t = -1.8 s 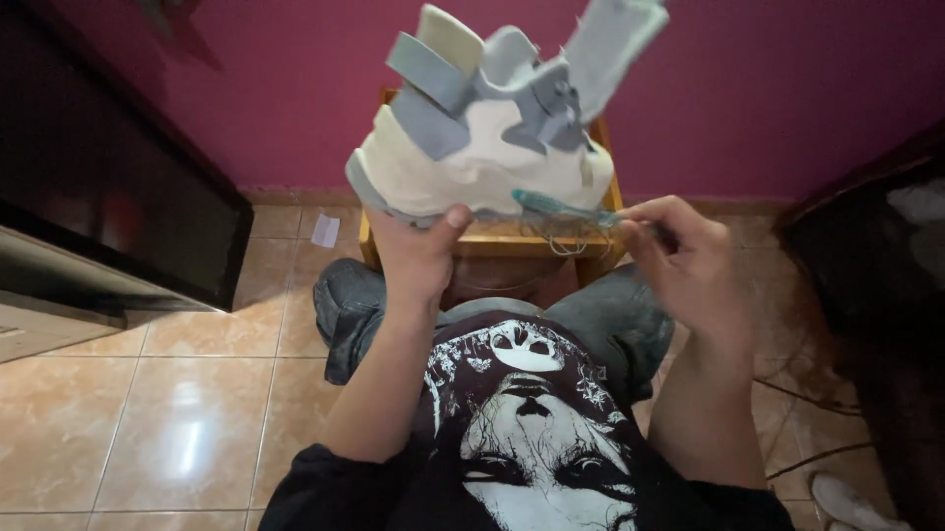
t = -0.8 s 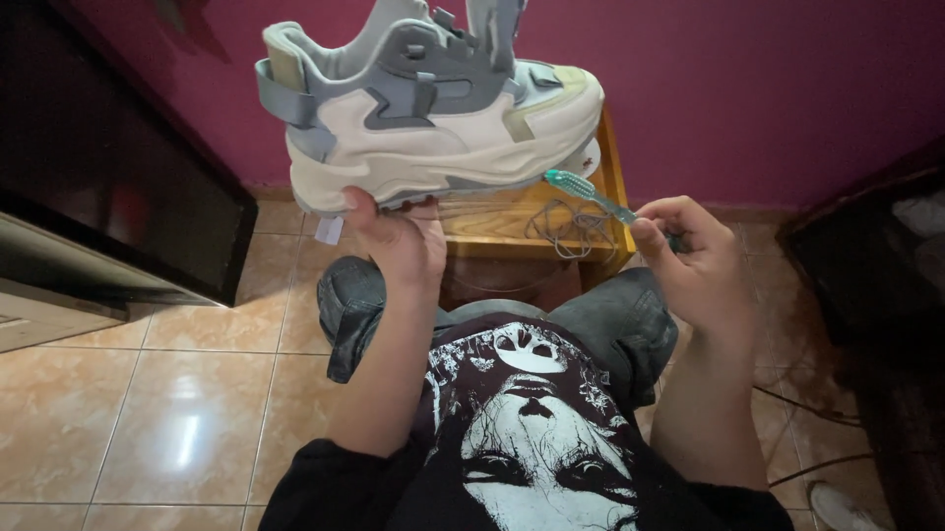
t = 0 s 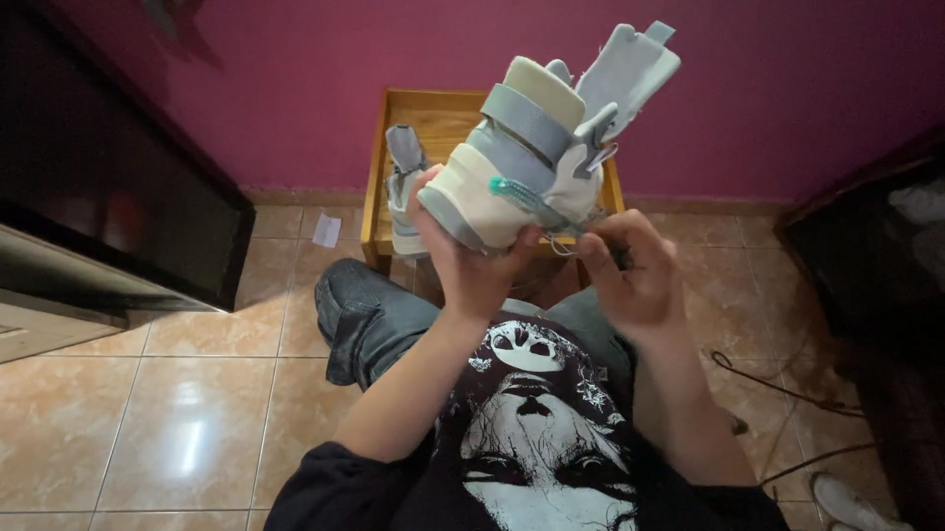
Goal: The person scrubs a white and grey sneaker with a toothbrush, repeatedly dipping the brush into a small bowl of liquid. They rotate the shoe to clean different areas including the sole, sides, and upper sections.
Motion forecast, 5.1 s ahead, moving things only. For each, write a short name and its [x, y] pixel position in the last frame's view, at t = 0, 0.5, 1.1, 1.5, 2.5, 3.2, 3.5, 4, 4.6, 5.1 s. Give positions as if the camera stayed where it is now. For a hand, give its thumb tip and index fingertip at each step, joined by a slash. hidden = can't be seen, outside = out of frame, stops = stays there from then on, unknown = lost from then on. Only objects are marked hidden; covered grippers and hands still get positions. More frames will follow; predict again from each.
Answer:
white and grey sneaker: [520, 159] [500, 149] [509, 150] [523, 155] [490, 146] [480, 149] [484, 148] [497, 154] [573, 152] [529, 144]
teal toothbrush: [554, 217] [571, 236] [570, 216] [582, 207] [565, 196] [589, 202] [589, 201] [636, 164] [791, 175] [715, 152]
left hand: [545, 221]/[423, 168] [529, 213]/[455, 195] [490, 201]/[454, 195] [508, 220]/[508, 213] [522, 216]/[435, 173] [499, 216]/[357, 160] [470, 231]/[360, 156] [412, 210]/[361, 178] [537, 246]/[452, 154] [539, 248]/[424, 153]
right hand: [587, 232]/[587, 240] [607, 253]/[605, 254] [604, 236]/[601, 230] [615, 234]/[613, 238] [605, 228]/[600, 238] [615, 213]/[616, 218] [609, 213]/[613, 216] [598, 214]/[638, 178] [707, 188]/[724, 145] [626, 198]/[651, 151]

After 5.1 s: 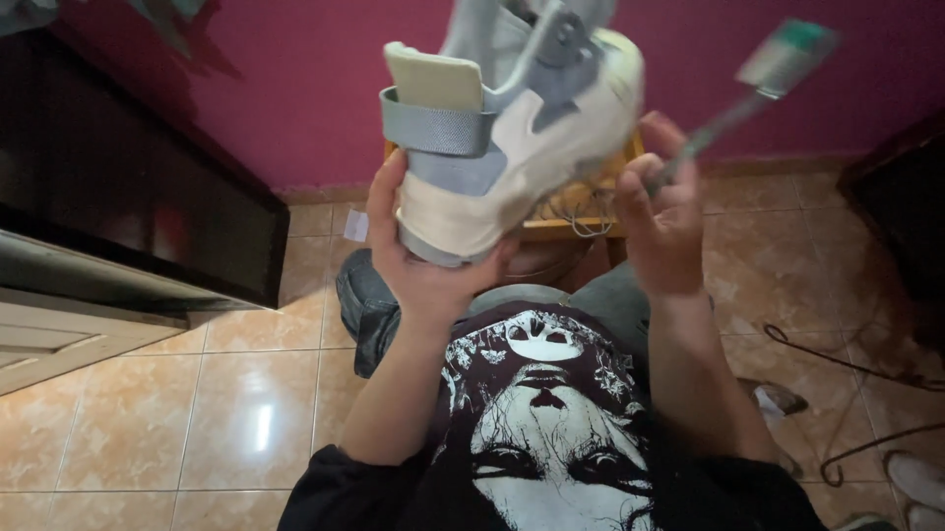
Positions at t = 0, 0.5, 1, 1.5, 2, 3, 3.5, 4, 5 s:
white and grey sneaker: [505, 136] [488, 142] [478, 133] [498, 138] [428, 94] outside outside outside outside
teal toothbrush: [727, 118] [538, 228] [576, 219] [562, 211] [537, 163] outside outside outside [579, 30]
left hand: [527, 243]/[397, 157] [498, 196]/[429, 167] [512, 204]/[419, 167] [523, 211]/[442, 163] [481, 182]/[363, 109] outside outside [498, 23]/outside [473, 19]/outside
right hand: [629, 179]/[656, 124] [568, 237]/[579, 238] [607, 220]/[621, 221] [597, 220]/[599, 216] [575, 160]/[598, 155] outside [546, 14]/outside outside [614, 42]/[626, 53]

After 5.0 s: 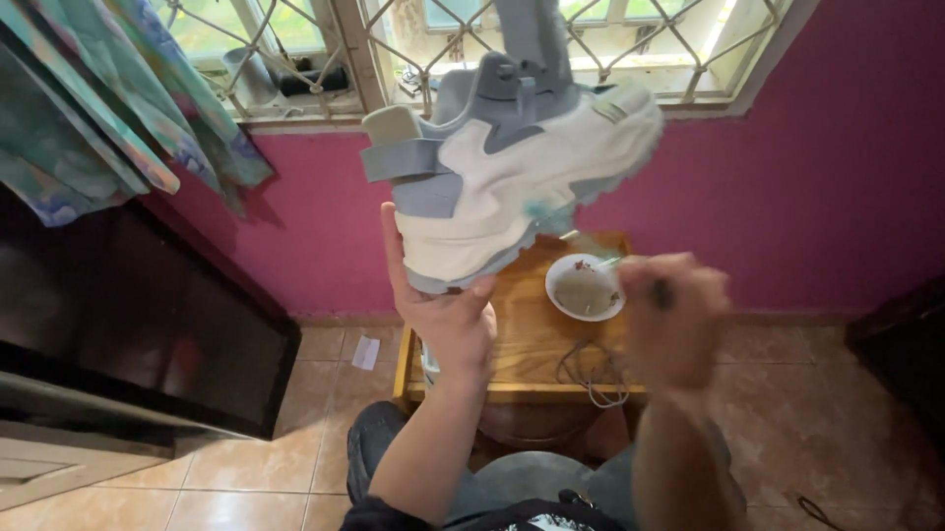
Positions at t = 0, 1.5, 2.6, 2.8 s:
white and grey sneaker: [505, 165] [516, 177] [518, 145] [517, 139]
teal toothbrush: [591, 251] [588, 176] [625, 132] [625, 145]
left hand: [505, 274]/[382, 211] [469, 286]/[389, 190] [459, 268]/[375, 165] [461, 268]/[372, 161]
right hand: [622, 263]/[634, 273] [630, 166]/[656, 144] [679, 115]/[712, 102] [685, 131]/[712, 117]

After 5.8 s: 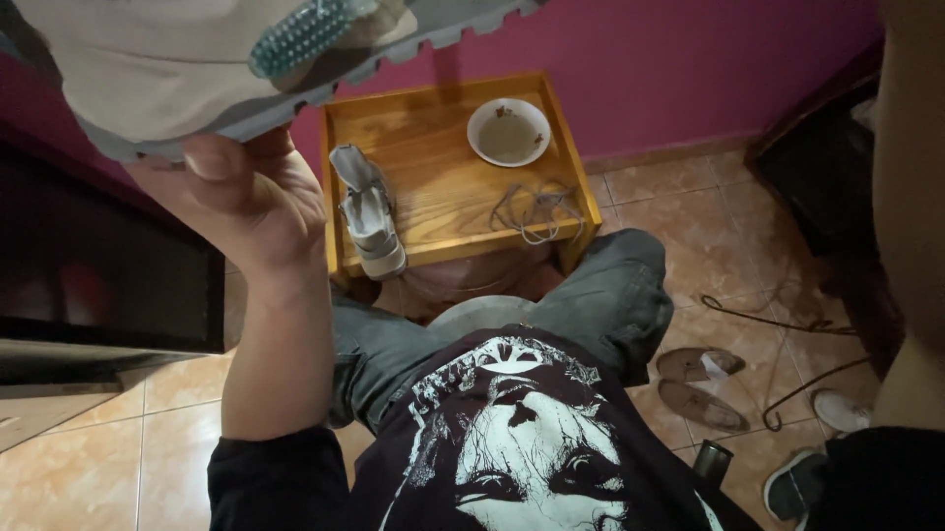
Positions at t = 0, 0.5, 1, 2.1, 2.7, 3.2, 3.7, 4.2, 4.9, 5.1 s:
white and grey sneaker: [273, 44] [219, 86] outside outside outside outside outside outside [376, 113] [388, 150]
teal toothbrush: hidden hidden outside [443, 37] [433, 5] [423, 45] [390, 70] [432, 82] [431, 174] [453, 170]
left hand: [214, 152]/[131, 60] [218, 152]/[121, 81] [343, 121]/[168, 10] [332, 136]/[177, 62] [335, 90]/[189, 13] [350, 63]/[201, 17] [381, 48]/[253, 3] [394, 81]/[248, 23] [401, 186]/[295, 151] [392, 207]/[305, 188]

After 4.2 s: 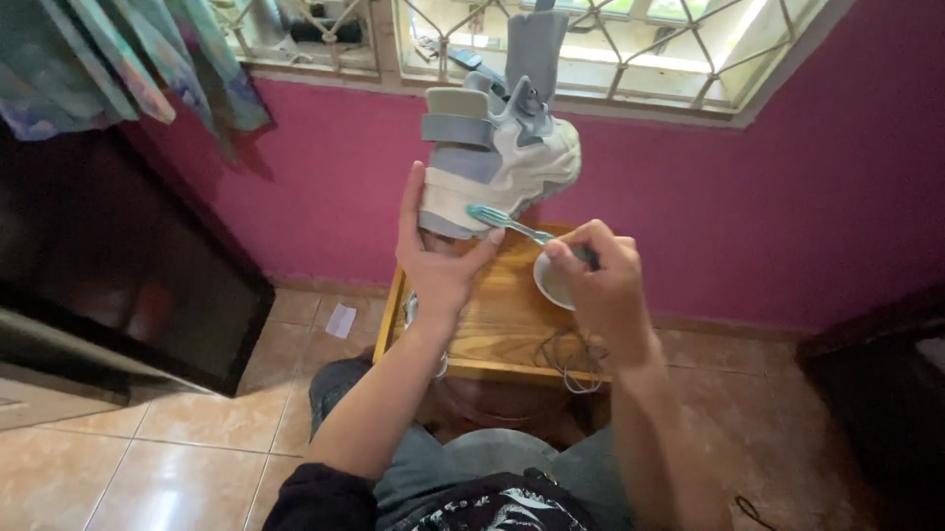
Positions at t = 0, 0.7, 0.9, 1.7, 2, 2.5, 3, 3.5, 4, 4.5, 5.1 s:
white and grey sneaker: [495, 159] [479, 248] [476, 275] [414, 248] [416, 247] [420, 256] [426, 254] [412, 262] [419, 264] [422, 264] [432, 267]
teal toothbrush: [532, 233] [507, 305] [527, 306] [504, 280] [515, 280] [495, 292] [482, 317] [551, 281] [525, 299] [562, 289] [558, 299]
left hand: [507, 233]/[411, 167] [482, 312]/[402, 260] [465, 324]/[395, 287] [399, 308]/[309, 279] [399, 312]/[307, 282] [397, 316]/[316, 291] [383, 330]/[313, 305] [407, 344]/[307, 313] [400, 340]/[309, 310] [399, 342]/[311, 312] [423, 348]/[327, 313]
right hand: [548, 248]/[560, 247] [526, 317]/[537, 318] [541, 325]/[550, 329] [527, 302]/[537, 309] [529, 310]/[546, 313] [512, 318]/[525, 328] [518, 330]/[527, 336] [560, 312]/[573, 325] [556, 315]/[568, 322] [573, 316]/[580, 324] [568, 321]/[582, 330]

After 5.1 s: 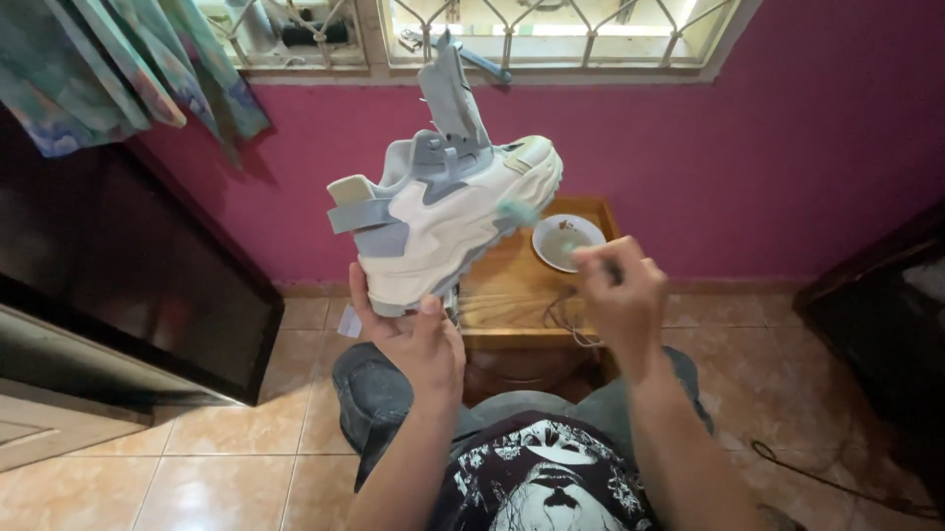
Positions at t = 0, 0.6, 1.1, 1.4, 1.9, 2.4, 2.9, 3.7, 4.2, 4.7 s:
white and grey sneaker: [440, 214] [456, 217] [455, 219] [455, 214] [424, 214] [420, 212] [438, 216] [465, 224] [451, 219] [435, 209]
teal toothbrush: [555, 240] [528, 274] [548, 256] [542, 253] [599, 169] [571, 196] [545, 227] [496, 280] [484, 274] [481, 289]
left hand: [441, 285]/[350, 266] [446, 292]/[356, 268] [443, 302]/[346, 268] [426, 326]/[341, 274] [398, 339]/[309, 281] [399, 330]/[314, 281] [431, 330]/[332, 283] [464, 324]/[371, 281] [454, 318]/[355, 281] [406, 324]/[322, 283]
right hand: [567, 258]/[580, 265] [554, 287]/[565, 293] [580, 269]/[593, 266] [581, 248]/[608, 235] [615, 168]/[649, 158] [582, 201]/[618, 186] [569, 233]/[603, 212] [532, 284]/[561, 263] [518, 281]/[546, 264] [516, 294]/[543, 278]

